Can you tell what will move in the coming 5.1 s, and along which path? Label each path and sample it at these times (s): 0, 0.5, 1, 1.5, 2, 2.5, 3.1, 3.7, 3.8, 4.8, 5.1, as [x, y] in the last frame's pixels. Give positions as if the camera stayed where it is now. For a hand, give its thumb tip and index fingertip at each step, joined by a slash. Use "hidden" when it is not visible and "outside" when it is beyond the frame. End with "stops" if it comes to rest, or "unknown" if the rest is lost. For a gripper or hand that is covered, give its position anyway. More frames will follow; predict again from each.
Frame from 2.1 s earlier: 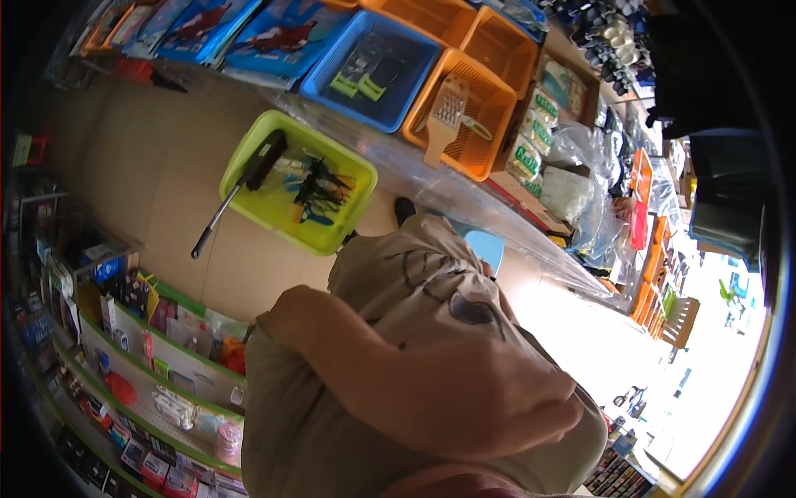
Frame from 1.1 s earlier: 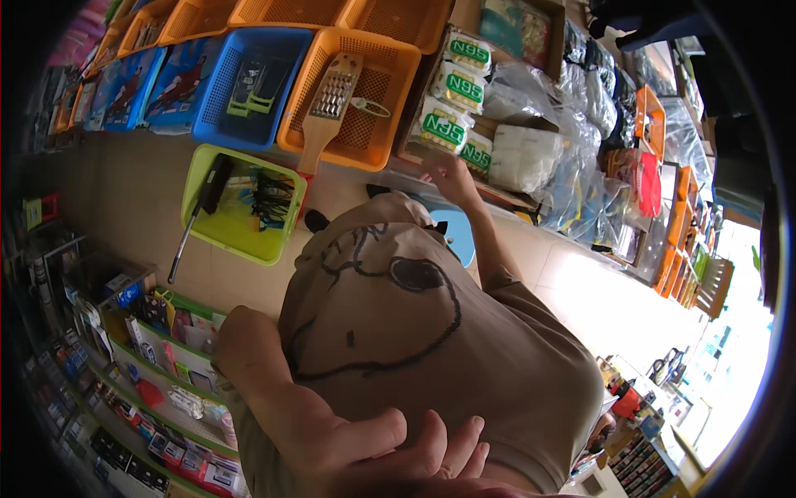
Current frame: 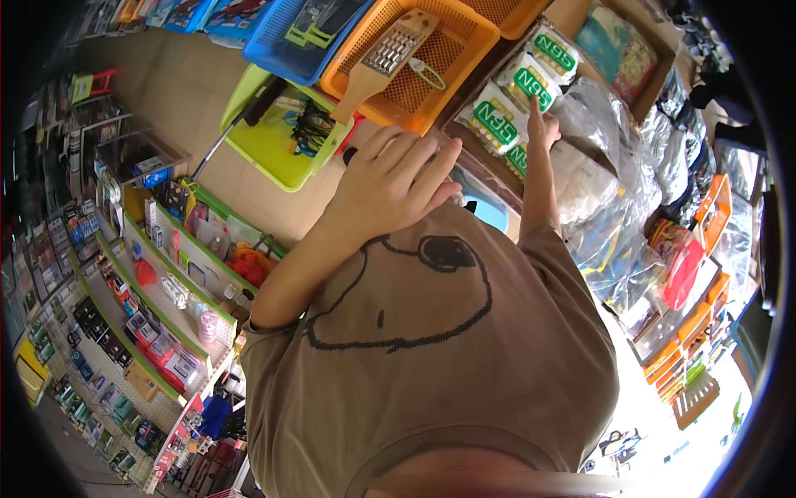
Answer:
white and green N95 mask pack: [530, 85] [532, 86] [434, 104] [398, 93] [361, 121] [305, 127] [283, 127] stops
left hand: [455, 183]/[452, 147] [403, 129]/[394, 171] [410, 128]/[425, 127] [391, 120]/[416, 117] [285, 141]/[318, 131] [272, 150]/[279, 146] [308, 153]/[313, 155] [266, 184]/[267, 184] [282, 194]/[284, 195] [335, 163]/[337, 153] [358, 159]/[358, 149]
right hand: [531, 99]/[544, 117] [544, 108]/[532, 110] [458, 128]/[423, 118] [416, 123]/[378, 119] [356, 138]/[355, 121] [314, 159]/[325, 146] [374, 187]/[380, 182] [450, 154]/[458, 153] [476, 146]/[490, 145] [558, 66]/[561, 86] [570, 68]/[559, 68]

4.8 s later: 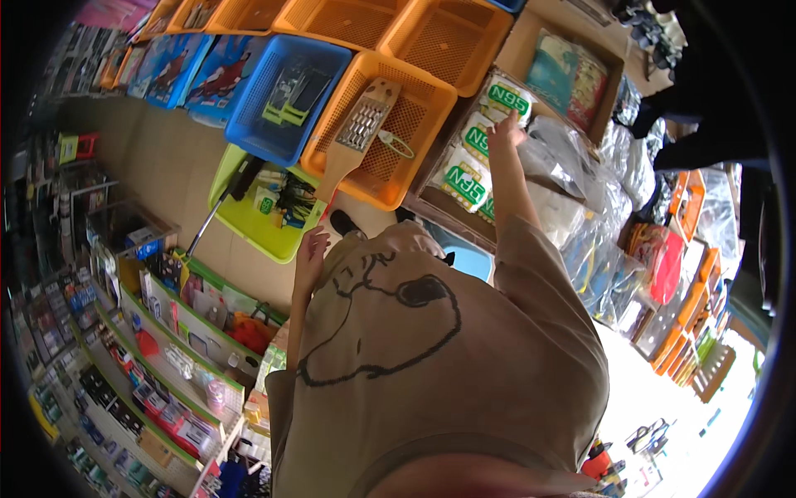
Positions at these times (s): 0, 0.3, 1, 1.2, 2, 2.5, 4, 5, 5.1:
white and green N95 mask pack: [507, 100] [515, 101] [341, 197] [308, 195] [265, 203] stops
white and green N95 mask pack: [464, 182] [464, 182] [464, 182] [464, 182] [464, 182] [464, 182] [478, 173] [267, 218] [268, 219]
left hand: [322, 239]/[322, 229] [342, 234]/[341, 223] [333, 213]/[328, 189] [285, 215]/[292, 203] [256, 220]/[264, 223] [274, 229]/[279, 229] [286, 209]/[287, 203] [260, 218]/[261, 210] [260, 221]/[262, 214]
right hand: [512, 108]/[518, 125] [524, 106]/[514, 108] [358, 213]/[359, 188] [330, 225]/[329, 204] [298, 242]/[300, 233] [296, 248]/[300, 239] [484, 183]/[490, 187] [314, 224]/[320, 210] [312, 227]/[318, 215]

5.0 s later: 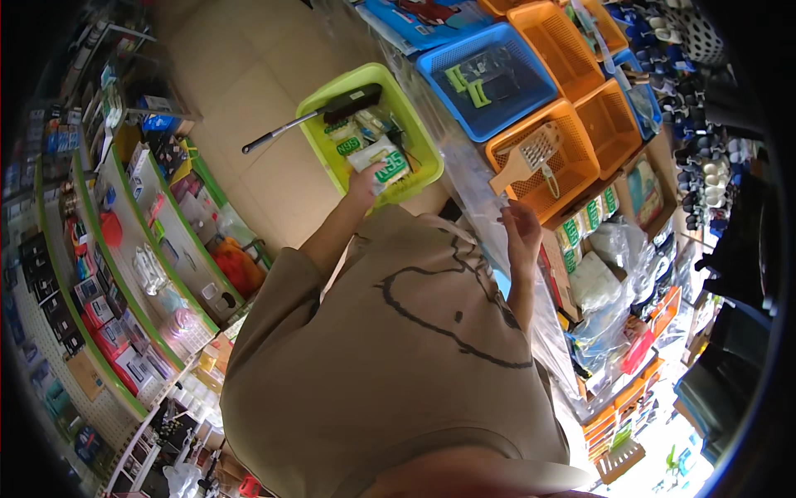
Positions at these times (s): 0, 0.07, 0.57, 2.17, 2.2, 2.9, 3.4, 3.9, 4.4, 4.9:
white and green N95 mask pack: [381, 164] [371, 165] [374, 120] stops
white and green N95 mask pack: [571, 259] [571, 259] [571, 259] [571, 259] [571, 259] [597, 224] [441, 172] [366, 185] [351, 157] [351, 157]
left hand: [387, 162]/[385, 154] [373, 163]/[372, 156] [357, 140]/[355, 149] [476, 171]/[474, 161] [479, 171]/[478, 161] [550, 239]/[556, 195] [443, 177]/[437, 163] [360, 179]/[369, 177] [357, 177]/[361, 181] [323, 219]/[324, 220]
right hand: [507, 212]/[512, 202] [501, 213]/[505, 205] [505, 239]/[510, 231] [552, 262]/[574, 240] [553, 261]/[575, 240] [598, 230]/[609, 214] [490, 212]/[500, 180] [477, 221]/[470, 208] [489, 230]/[481, 220] [478, 220]/[471, 212]

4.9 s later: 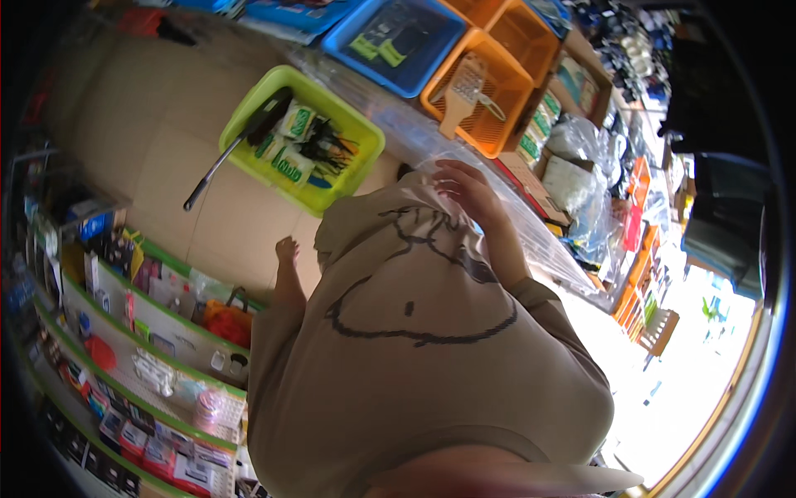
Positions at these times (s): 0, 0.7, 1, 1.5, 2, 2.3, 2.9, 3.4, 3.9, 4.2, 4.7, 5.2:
white and green N95 mask pack: [530, 147] [530, 147] [530, 147] [515, 146] [574, 145] [517, 144] [338, 169] [321, 118] stops
left hand: [291, 233]/[293, 234] [308, 199]/[305, 199] [346, 175]/[339, 174] [445, 142]/[440, 134] [508, 147]/[503, 132] [512, 148]/[499, 122] [328, 170]/[335, 162] [299, 145]/[312, 159] [305, 195]/[308, 199] [289, 205]/[290, 208] [314, 178]/[311, 179] [322, 172]/[321, 171]
right hand: [452, 170]/[441, 165] [526, 170]/[521, 166] [527, 162]/[534, 164] [516, 152]/[520, 160] [578, 155]/[577, 156] [551, 155]/[553, 136] [487, 162]/[486, 151] [479, 185]/[480, 174] [478, 190]/[481, 181] [526, 177]/[529, 174] [521, 158]/[526, 161] [521, 150]/[525, 157]

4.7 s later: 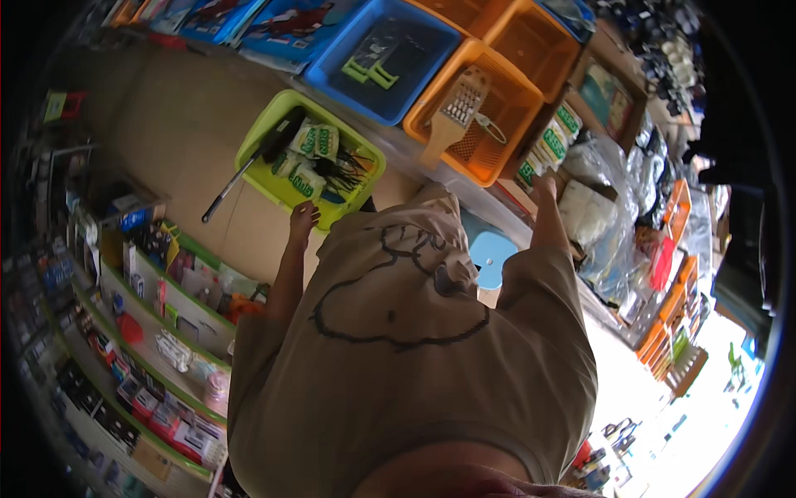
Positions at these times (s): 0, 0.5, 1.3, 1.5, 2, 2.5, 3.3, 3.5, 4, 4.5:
white and green N95 mask pack: [529, 173] [531, 173] [364, 174] [331, 174] [306, 132] stops
white and green N95 mask pack: [552, 143] [552, 143] [552, 143] [552, 143] [552, 143] [552, 143] [552, 143] [554, 145] [568, 148] [395, 176]
left hand: [312, 202]/[312, 201] [316, 197]/[317, 196] [367, 180]/[365, 157] [325, 174]/[325, 169] [287, 152]/[294, 169] [304, 232]/[306, 236] [339, 187]/[336, 187] [359, 179]/[358, 177] [366, 168]/[366, 165] [389, 179]/[394, 159]
right hand: [534, 178]/[542, 181] [534, 169]/[541, 176] [389, 197]/[404, 154] [401, 213]/[410, 185] [417, 228]/[428, 206] [426, 226]/[439, 209] [551, 161]/[550, 167] [551, 154]/[551, 165] [565, 152]/[569, 162] [440, 183]/[450, 149]

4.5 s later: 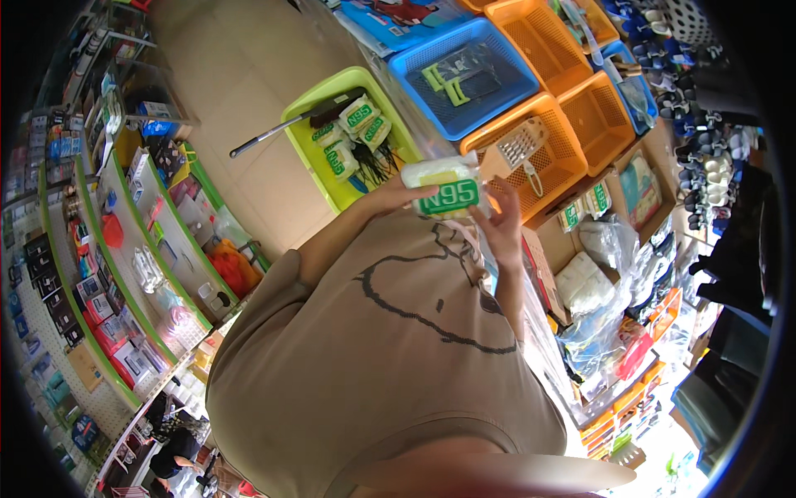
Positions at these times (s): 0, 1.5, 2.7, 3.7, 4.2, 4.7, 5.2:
white and green N95 mask pack: [443, 187] [350, 149] stops
white and green N95 mask pack: [571, 215] [571, 215] [556, 203] [494, 209] [364, 166] [341, 125] [341, 125]
left hand: [436, 187]/[443, 171] [317, 198]/[318, 201] [362, 230]/[357, 226] [493, 212]/[484, 189] [350, 178]/[361, 177] [356, 179]/[364, 186] [339, 195]/[341, 197]
right hand: [479, 208]/[497, 182] [494, 240]/[498, 230] [561, 212]/[559, 216] [522, 216]/[516, 200] [488, 208]/[481, 198] [473, 220]/[469, 212] [489, 230]/[484, 223]

